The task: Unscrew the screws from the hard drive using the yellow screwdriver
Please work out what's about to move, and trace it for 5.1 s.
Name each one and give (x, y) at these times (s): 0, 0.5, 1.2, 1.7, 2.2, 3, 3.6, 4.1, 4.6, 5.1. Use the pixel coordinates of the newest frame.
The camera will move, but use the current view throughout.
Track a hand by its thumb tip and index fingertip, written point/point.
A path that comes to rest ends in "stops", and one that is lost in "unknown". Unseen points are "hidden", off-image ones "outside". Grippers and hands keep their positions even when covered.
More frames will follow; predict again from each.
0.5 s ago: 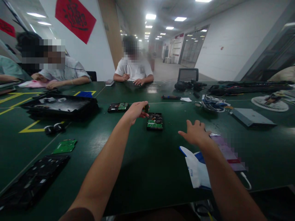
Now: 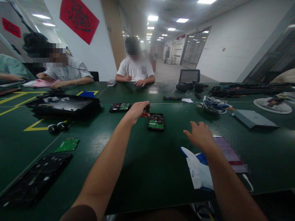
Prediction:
yellow and black screwdriver: (148, 108) (147, 108) (148, 108) (148, 108) (148, 108) (146, 111) (146, 113) (139, 113) (138, 114) (139, 102)
black hard drive with green circuit board: (156, 122) (156, 122) (156, 122) (156, 122) (156, 122) (157, 121) (155, 121) (150, 124) (149, 125) (153, 127)
left hand: (149, 102)/(151, 107) (149, 101)/(150, 106) (150, 101)/(151, 106) (149, 101)/(150, 106) (149, 101)/(151, 106) (150, 109)/(148, 110) (149, 111)/(148, 112) (142, 111)/(140, 114) (143, 111)/(141, 114) (144, 101)/(143, 104)
right hand: (185, 129)/(190, 123) (173, 124)/(173, 124) (154, 124)/(154, 125) (157, 121)/(158, 122) (157, 127)/(154, 125) (166, 123)/(165, 119) (159, 120)/(165, 111) (157, 123)/(162, 119) (150, 133)/(150, 114) (154, 134)/(153, 123)

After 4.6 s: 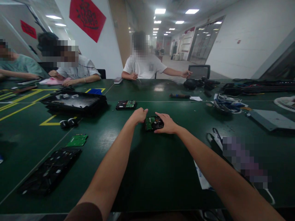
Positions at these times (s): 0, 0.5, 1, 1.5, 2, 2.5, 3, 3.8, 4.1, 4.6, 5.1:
yellow and black screwdriver: (144, 112) (145, 100) (147, 101) (149, 105) (149, 105) (150, 105) (151, 105) (151, 105) (152, 105) (154, 109) (154, 109)
left hand: (149, 109)/(147, 113) (150, 99)/(149, 102) (153, 99)/(151, 103) (153, 101)/(152, 105) (153, 101)/(151, 105) (156, 103)/(153, 106) (156, 103)/(153, 105) (156, 104)/(152, 107) (156, 104)/(156, 105) (157, 102)/(158, 102) (157, 103)/(158, 103)
right hand: (156, 132)/(156, 112) (160, 134)/(159, 122) stops

